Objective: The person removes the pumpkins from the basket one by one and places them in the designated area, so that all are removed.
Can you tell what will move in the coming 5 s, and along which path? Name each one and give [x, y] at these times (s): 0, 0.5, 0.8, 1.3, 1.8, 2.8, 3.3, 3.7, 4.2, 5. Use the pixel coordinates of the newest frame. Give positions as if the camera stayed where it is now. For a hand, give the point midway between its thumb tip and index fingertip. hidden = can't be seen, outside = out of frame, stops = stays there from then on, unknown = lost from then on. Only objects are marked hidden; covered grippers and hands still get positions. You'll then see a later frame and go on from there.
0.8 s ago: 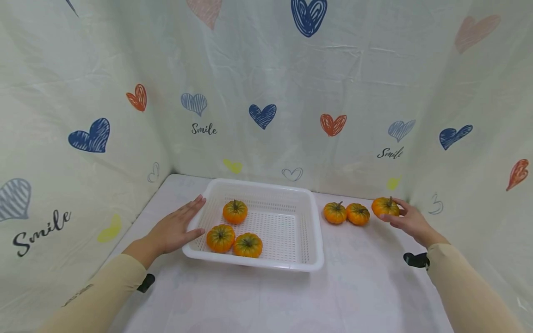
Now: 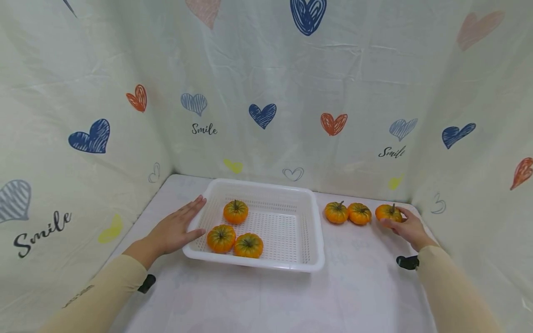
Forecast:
right hand: [391, 216] [387, 219] [386, 219] [386, 218] [387, 218] [387, 219] [394, 220] [398, 203] [349, 170] [258, 192]

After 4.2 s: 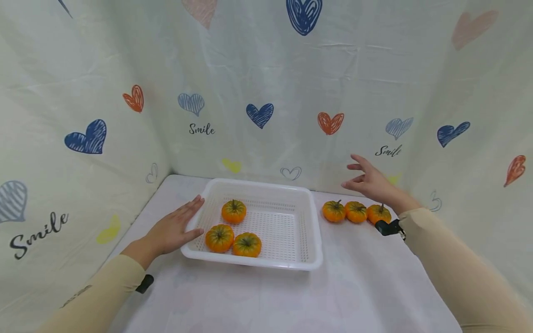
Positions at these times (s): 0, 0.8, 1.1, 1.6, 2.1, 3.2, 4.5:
small orange pumpkin: [247, 245] [247, 245] [247, 245] [247, 245] [246, 245] [247, 244] [278, 195]
right hand: [346, 169] [256, 191] [246, 203] [243, 230] [243, 246] [244, 248] [276, 196]

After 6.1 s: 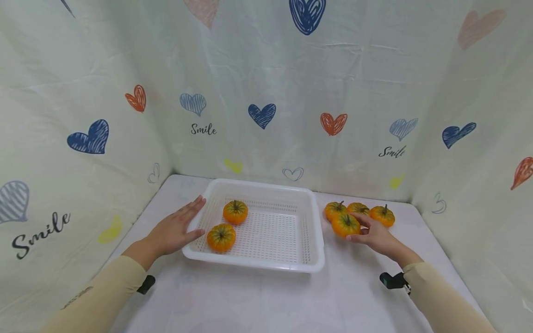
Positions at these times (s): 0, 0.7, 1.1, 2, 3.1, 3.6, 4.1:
right hand: [347, 227] [346, 235] stops

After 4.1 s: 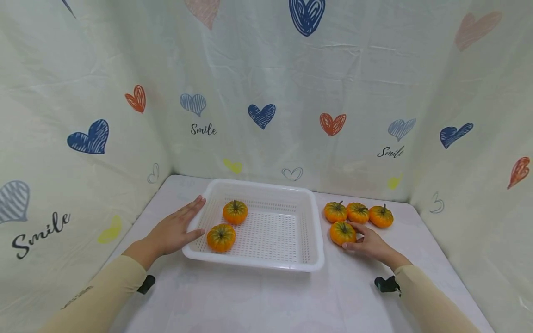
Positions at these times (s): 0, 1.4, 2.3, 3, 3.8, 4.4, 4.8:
right hand: [345, 237] [302, 182] [238, 203] [225, 230] [218, 240] stops

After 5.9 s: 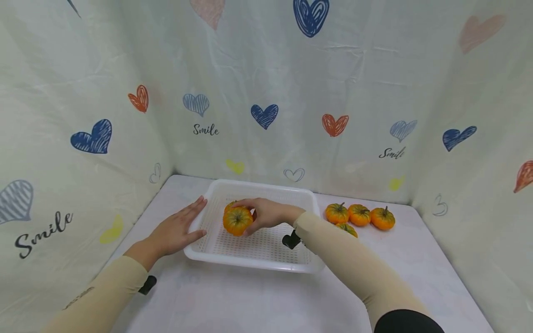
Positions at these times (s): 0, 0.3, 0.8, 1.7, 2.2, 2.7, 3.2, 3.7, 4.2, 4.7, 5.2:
small orange pumpkin: [237, 221] [248, 215] [272, 208] [329, 210] [350, 218] [362, 221] [372, 226] [374, 230] [374, 235] [372, 236] [369, 237]
right hand: [234, 224] [245, 218] [270, 210] [328, 211] [349, 217] [362, 223] [371, 225] [375, 230] [375, 236] [374, 238] [369, 237]

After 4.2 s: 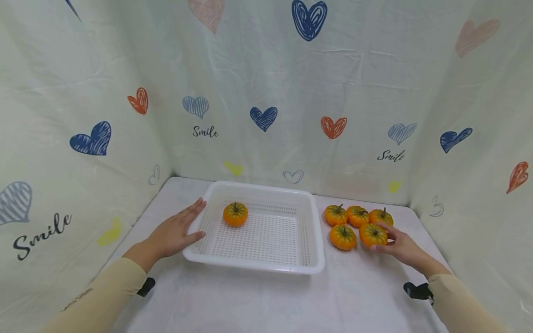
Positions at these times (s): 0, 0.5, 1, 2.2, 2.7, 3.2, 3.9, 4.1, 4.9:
right hand: [374, 238] [373, 239] [368, 239] [380, 236] [362, 205] [308, 188] [261, 191] [256, 193] [243, 205]

